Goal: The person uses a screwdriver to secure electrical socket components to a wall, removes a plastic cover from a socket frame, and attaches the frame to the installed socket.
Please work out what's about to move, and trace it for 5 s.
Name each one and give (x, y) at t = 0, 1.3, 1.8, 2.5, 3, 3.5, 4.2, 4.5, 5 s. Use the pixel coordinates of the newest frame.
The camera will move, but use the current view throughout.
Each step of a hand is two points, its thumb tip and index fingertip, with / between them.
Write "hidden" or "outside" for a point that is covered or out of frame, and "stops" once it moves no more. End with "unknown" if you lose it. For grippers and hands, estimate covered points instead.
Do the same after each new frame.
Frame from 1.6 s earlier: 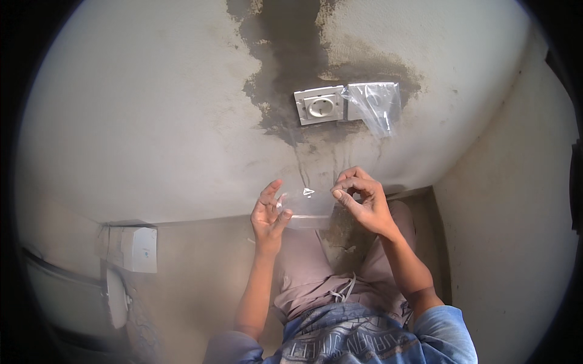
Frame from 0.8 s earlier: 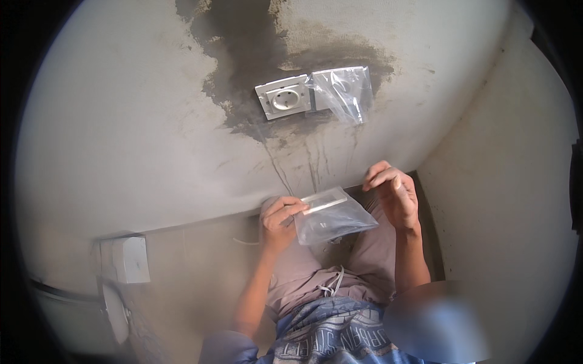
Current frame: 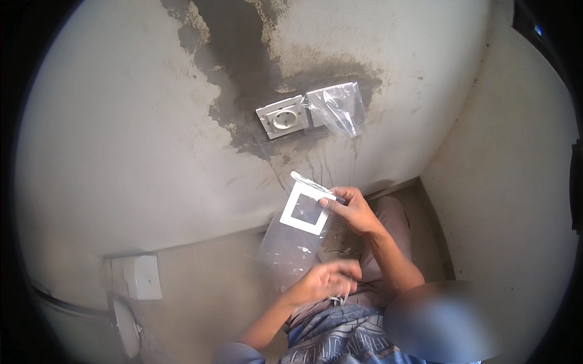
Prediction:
white square socket frame: (308, 209) (286, 119) (244, 169) (250, 156) (276, 125) (273, 123) (275, 122) (278, 120) (280, 119)
clear plastic bag: (293, 237) (292, 145) (265, 178) (268, 170) (285, 147) (285, 146) (284, 147) (288, 143) (290, 142)
left hand: (340, 276)/(345, 272) (267, 126)/(259, 122) (223, 181)/(221, 171) (228, 169)/(228, 159) (253, 135)/(250, 130) (253, 128)/(248, 124) (254, 128)/(249, 124) (258, 127)/(253, 126) (263, 125)/(260, 126)
right hand: (321, 202)/(318, 203) (312, 120)/(313, 116) (308, 146)/(317, 140) (305, 117)/(308, 110) (325, 113)/(329, 102) (311, 121)/(318, 118) (317, 137)/(313, 124) (320, 134)/(319, 126) (307, 119)/(312, 115)

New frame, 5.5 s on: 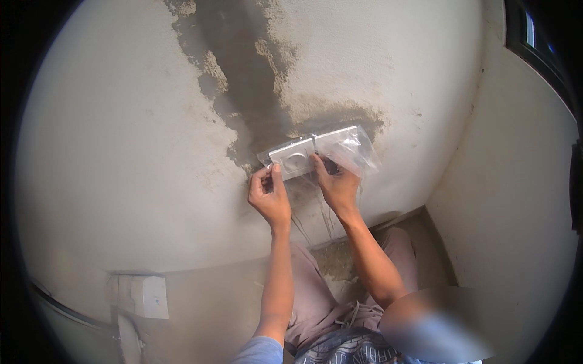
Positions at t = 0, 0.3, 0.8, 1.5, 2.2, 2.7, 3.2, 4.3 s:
clear plastic bag: (301, 182) (301, 180) (301, 183) (301, 181) (301, 182) (304, 183) (301, 180) (294, 170)
left hand: (275, 167)/(271, 168) (277, 165)/(272, 168) (282, 171)/(277, 157) (283, 177)/(274, 182) (282, 155)/(274, 168) (289, 200)/(287, 207) (291, 206)/(292, 203) (265, 173)/(274, 181)
right hand: (316, 156)/(319, 155) (315, 165)/(312, 146) (322, 173)/(317, 150) (313, 166)/(329, 172) (306, 147)/(318, 152) (346, 181)/(343, 188) (325, 183)/(326, 188) (314, 169)/(313, 172)

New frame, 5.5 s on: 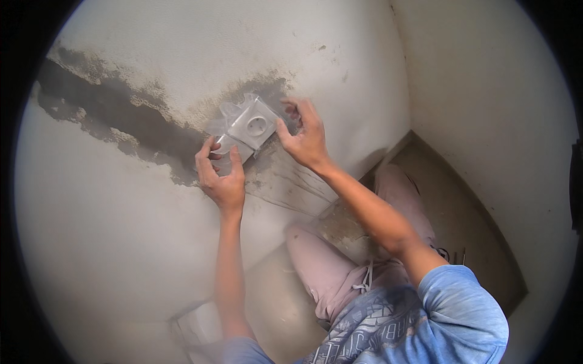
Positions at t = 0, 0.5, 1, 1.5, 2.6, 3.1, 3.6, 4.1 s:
clear plastic bag: (229, 146) (233, 160) (243, 173) stops
left hand: (234, 148)/(221, 139) (271, 168)/(269, 156) (239, 193)/(215, 184) (208, 169)/(201, 161) (224, 154)/(218, 142) (222, 156)/(219, 148) (247, 168)/(230, 147) (336, 217)/(331, 205)
right hand: (278, 120)/(281, 103) (291, 138)/(282, 135) (260, 140)/(249, 130) (237, 138)/(225, 134) (236, 135)/(228, 134) (236, 137)/(227, 136) (245, 139)/(232, 134) (296, 257)/(286, 250)

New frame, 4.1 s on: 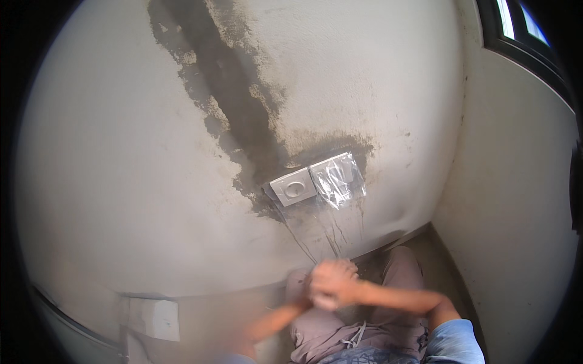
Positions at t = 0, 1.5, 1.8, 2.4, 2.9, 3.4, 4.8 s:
green and black screwdriver: hidden (436, 329) (436, 329) (436, 329) (436, 329) (436, 329) outside
left hand: (350, 275)/(349, 262) (340, 276)/(339, 274) (344, 272)/(342, 270) (387, 250)/(382, 248) (400, 245)/(393, 243) (384, 265)/(379, 259) (338, 331)/(342, 323)
right hand: (314, 297)/(309, 288) (333, 312)/(324, 305) (336, 306)/(329, 298) (373, 286)/(366, 266) (343, 324)/(335, 290) (395, 295)/(396, 275) outside

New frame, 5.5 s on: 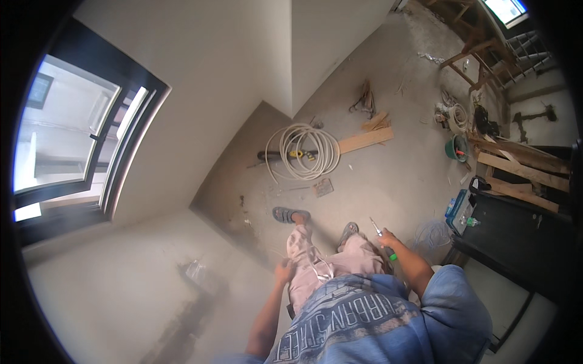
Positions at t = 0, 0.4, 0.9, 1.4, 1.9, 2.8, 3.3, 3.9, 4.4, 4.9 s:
green and black screwdriver: (384, 241) (404, 255) (417, 245) (391, 172) (386, 145) (389, 171) (424, 154) (426, 224) (443, 198) (457, 184)
coil of white cable: (303, 152) (303, 152) (303, 152) (303, 152) (302, 155) (289, 182) (308, 198) (370, 126) (421, 88) (448, 85)
left hand: (292, 261)/(289, 259) (315, 240)/(309, 238) (326, 203)/(320, 201) (335, 152)/(325, 155) (319, 137)/(305, 144) (285, 175)/(286, 177) (315, 194)/(319, 194) (400, 110)/(394, 120) (455, 81)/(445, 83) (471, 79)/(468, 79)
right hand: (376, 237)/(381, 234) (394, 251)/(397, 255) (408, 240)/(408, 242) (385, 182)/(385, 188) (389, 156)/(390, 161) (380, 182)/(382, 183) (414, 152)/(415, 154) (415, 219)/(413, 224) (437, 190)/(432, 194) (447, 182)/(444, 185)

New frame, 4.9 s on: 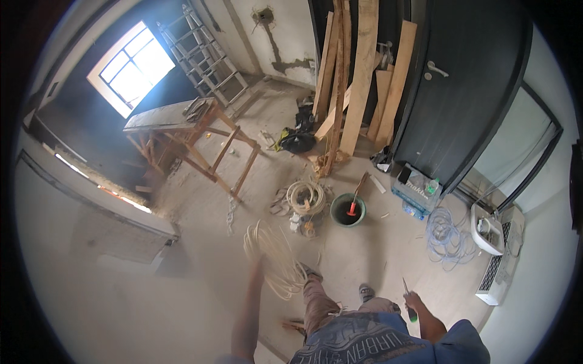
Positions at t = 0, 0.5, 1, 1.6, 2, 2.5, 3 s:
green and black screwdriver: (410, 303) hidden hidden (342, 229) (307, 266) (306, 238) (242, 133)
coil of white cable: (274, 259) (279, 240) (297, 211) (294, 208) (294, 208) (294, 208) hidden
left hand: (263, 255)/(264, 255) (274, 229)/(275, 234) (272, 183)/(274, 187) (235, 258)/(236, 261) (215, 228)/(217, 232) (225, 204)/(227, 206) (238, 119)/(251, 124)
right hand: (403, 295)/(405, 297) (371, 319)/(371, 326) (366, 287)/(367, 294) (337, 221)/(341, 225) (295, 269)/(300, 273) (300, 238)/(304, 242) (240, 123)/(240, 133)

